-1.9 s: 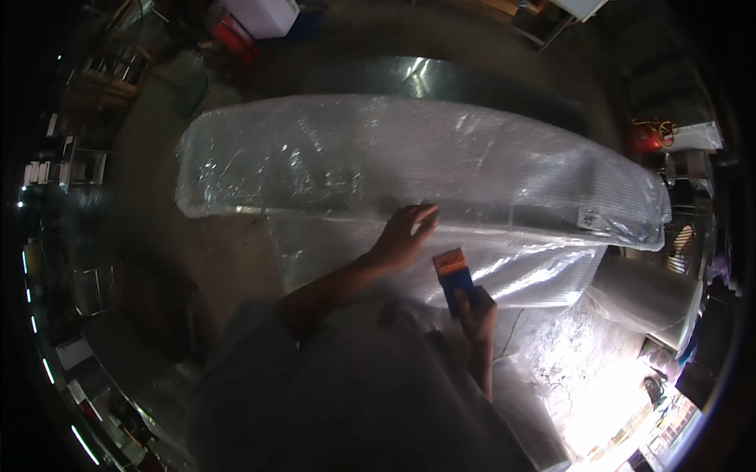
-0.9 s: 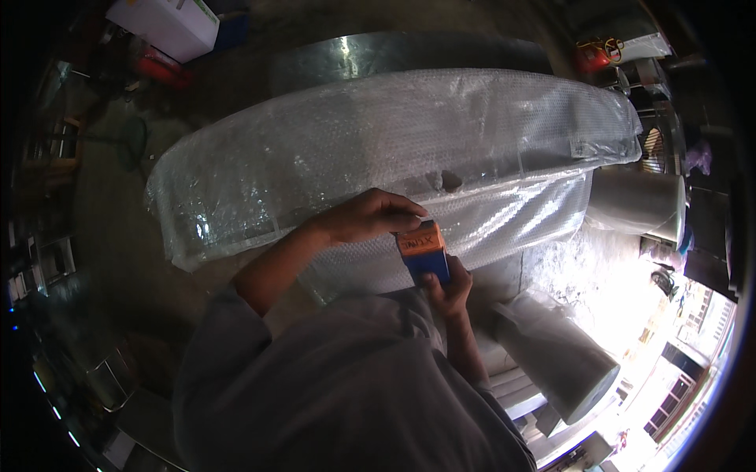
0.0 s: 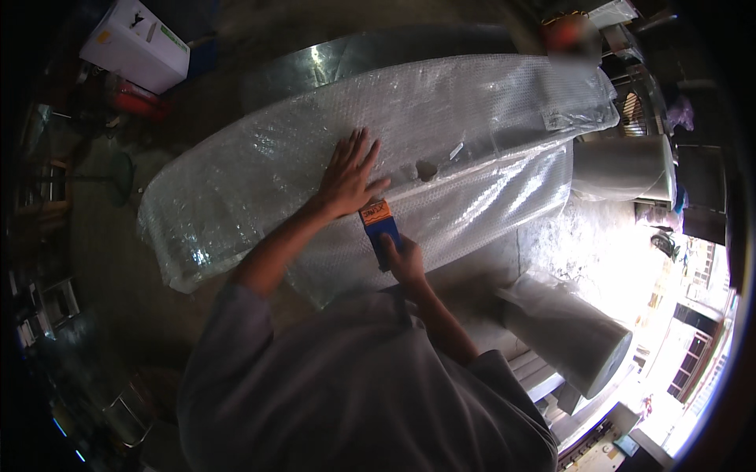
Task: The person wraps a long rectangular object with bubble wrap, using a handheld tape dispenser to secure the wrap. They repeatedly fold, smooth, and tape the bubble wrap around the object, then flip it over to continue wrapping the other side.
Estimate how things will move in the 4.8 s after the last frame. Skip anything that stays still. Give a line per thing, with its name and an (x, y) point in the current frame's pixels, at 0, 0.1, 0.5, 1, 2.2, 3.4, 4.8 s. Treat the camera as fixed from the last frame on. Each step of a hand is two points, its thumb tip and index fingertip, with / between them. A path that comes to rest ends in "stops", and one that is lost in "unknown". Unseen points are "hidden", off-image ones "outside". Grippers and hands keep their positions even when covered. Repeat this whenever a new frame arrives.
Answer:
blue and orange tape dispenser: (382, 231) (384, 239) (390, 259) (519, 236) (557, 166) (561, 138) (591, 137)
left hand: (382, 173)/(371, 133) (385, 186)/(375, 142) (367, 204)/(374, 161) (517, 204)/(513, 208) (555, 108)/(551, 82) (530, 132)/(540, 106) (569, 76)/(573, 59)
right hand: (387, 240)/(386, 253) (385, 241)/(387, 259) (400, 253)/(397, 271) (525, 250)/(519, 245) (561, 168)/(554, 179) (555, 146)/(552, 144) (596, 138)/(590, 151)

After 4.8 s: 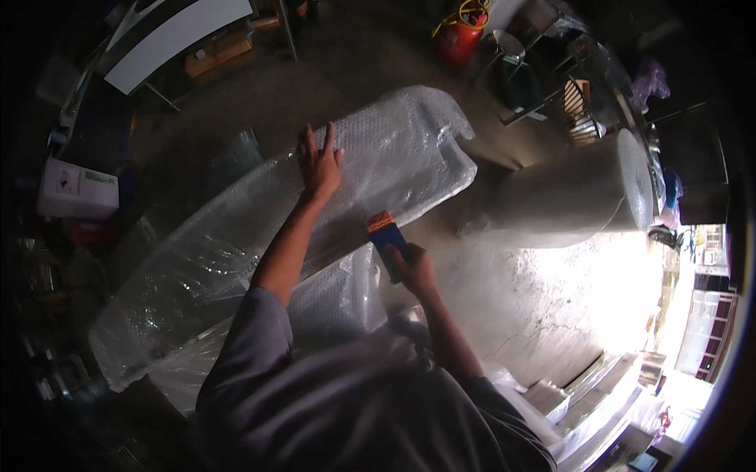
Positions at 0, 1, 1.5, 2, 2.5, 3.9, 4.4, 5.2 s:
blue and orange tape dispenser: (387, 242) (437, 280) (642, 203) (639, 197) hidden hidden (639, 199) (639, 199)
bubble wrap sheet: (295, 254) (295, 254) (295, 254) (295, 254) (299, 270) (370, 194) (370, 138) (281, 176)
left hand: (341, 150)/(328, 122) (375, 235)/(380, 196) (396, 291)/(375, 290) (369, 312)/(368, 340) (378, 325)/(375, 323) (447, 150)/(432, 160) (424, 149)/(415, 166) (439, 148)/(435, 168)
right hand: (387, 247)/(396, 261) (441, 280)/(440, 291) (620, 206)/(618, 204) (628, 174)/(634, 171) (570, 96)/(570, 90) (446, 150)/(407, 135) (446, 134)/(420, 138) (294, 90)/(295, 92)

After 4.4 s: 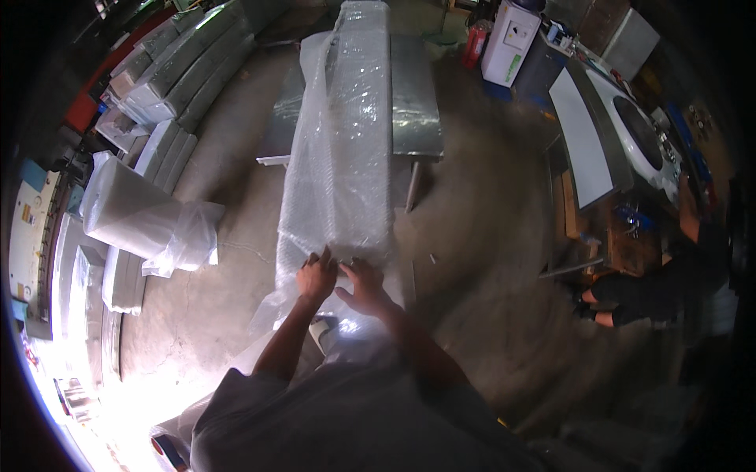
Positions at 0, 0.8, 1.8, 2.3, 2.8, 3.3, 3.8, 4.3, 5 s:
bubble wrap sheet: (337, 171) (357, 122) (348, 86) (341, 75) (346, 37) (349, 31) (352, 43) (350, 25) (358, 51)
left hand: (334, 261)/(327, 246) (329, 277)/(314, 259) (348, 301)/(319, 293) (278, 145)/(265, 156) (334, 54)/(326, 52) (349, 46)/(348, 43) (366, 55)/(364, 52) (362, 55)/(356, 52) (371, 58)/(360, 55)
right hand: (337, 290)/(345, 262) (474, 217)/(474, 219) (323, 96)/(296, 85) (341, 100)/(329, 102) (361, 39)/(353, 46) (314, 36)/(313, 34) (356, 21)/(359, 18) (330, 8)/(331, 11) (361, 14)/(361, 6)

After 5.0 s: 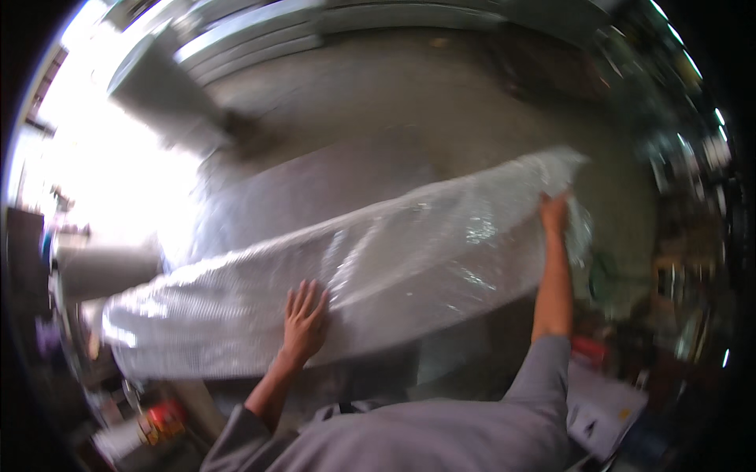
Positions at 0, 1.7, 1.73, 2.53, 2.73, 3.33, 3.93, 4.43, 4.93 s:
blue and orange tape dispenser: (55, 264) (55, 264) (55, 264) (55, 264) (55, 264) (56, 255) (70, 295) (264, 393) (244, 392)
bubble wrap sheet: (354, 277) (169, 322) (170, 324) (116, 337) (116, 326) (91, 332) (141, 334) (173, 330) (151, 334)
left hand: (327, 316)/(327, 293) (124, 369)/(108, 357) (117, 359)/(104, 347) (125, 343)/(123, 337) (126, 346)/(124, 340) (123, 344)/(119, 338) (122, 346)/(120, 344) (125, 345)/(114, 329) (118, 335)/(116, 330)
right hand: (544, 195)/(568, 185) (164, 328)/(176, 309) (164, 327)/(175, 309) (83, 265)/(86, 251) (63, 261)/(60, 248) (61, 256)/(60, 248) (85, 312)/(78, 308) (262, 397)/(273, 401) (171, 341)/(154, 327)

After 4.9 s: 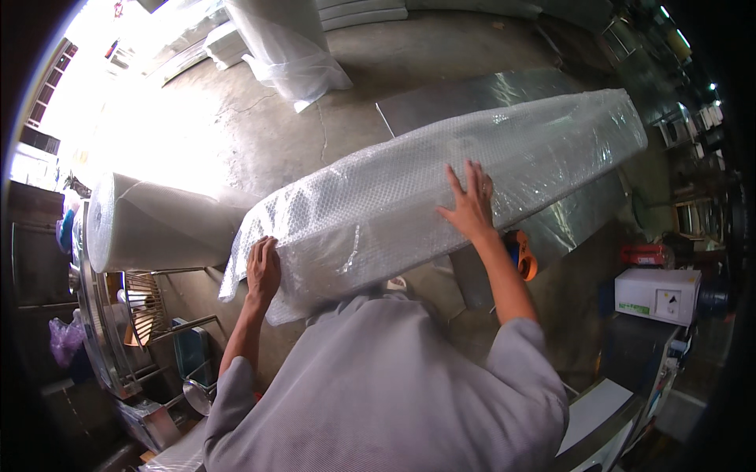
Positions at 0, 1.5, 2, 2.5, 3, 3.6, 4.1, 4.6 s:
blue and orange tape dispenser: (521, 256) (521, 256) (521, 256) (521, 256) (536, 258) (288, 213) (299, 216) (334, 293)
bubble wrap sheet: (419, 195) (393, 205) (397, 202) (444, 194) (382, 210) (344, 220) (330, 217) (330, 218)
left hand: (274, 251)/(274, 240) (274, 265)/(280, 243) (297, 217)/(278, 202) (297, 257)/(282, 231) (280, 274)/(279, 246) (290, 270)/(295, 254) stops
right hand: (447, 202)/(455, 168) (461, 200)/(445, 179) (456, 217)/(450, 196) (529, 243)/(536, 246) (528, 260)/(535, 270) (294, 209)/(303, 222) (300, 204)/(307, 223) (333, 280)/(340, 299)

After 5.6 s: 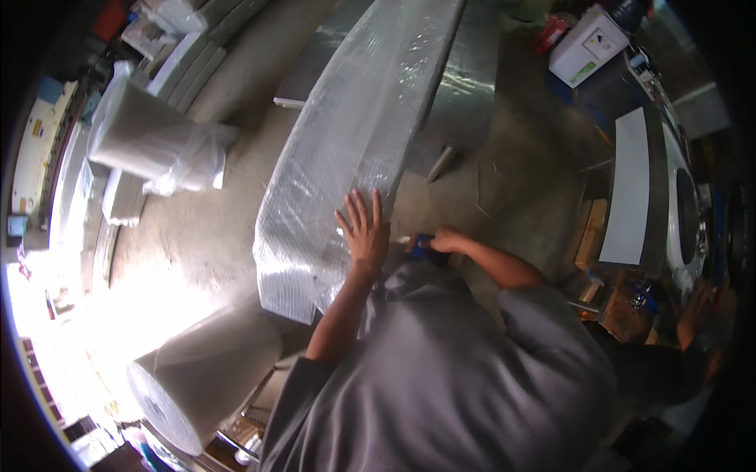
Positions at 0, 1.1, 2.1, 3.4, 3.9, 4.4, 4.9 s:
blue and orange tape dispenser: (418, 245) (542, 140) (483, 23) (487, 1) stops
bubble wrap sheet: (348, 147) (329, 93) (329, 93) outside stops
left hand: (387, 224)/(374, 191) (484, 125)/(473, 112) (505, 7)/(502, 9) outside outside outside outside
right hand: (419, 241)/(436, 239) (544, 140)/(539, 156) (494, 31)/(482, 24) outside outside outside outside

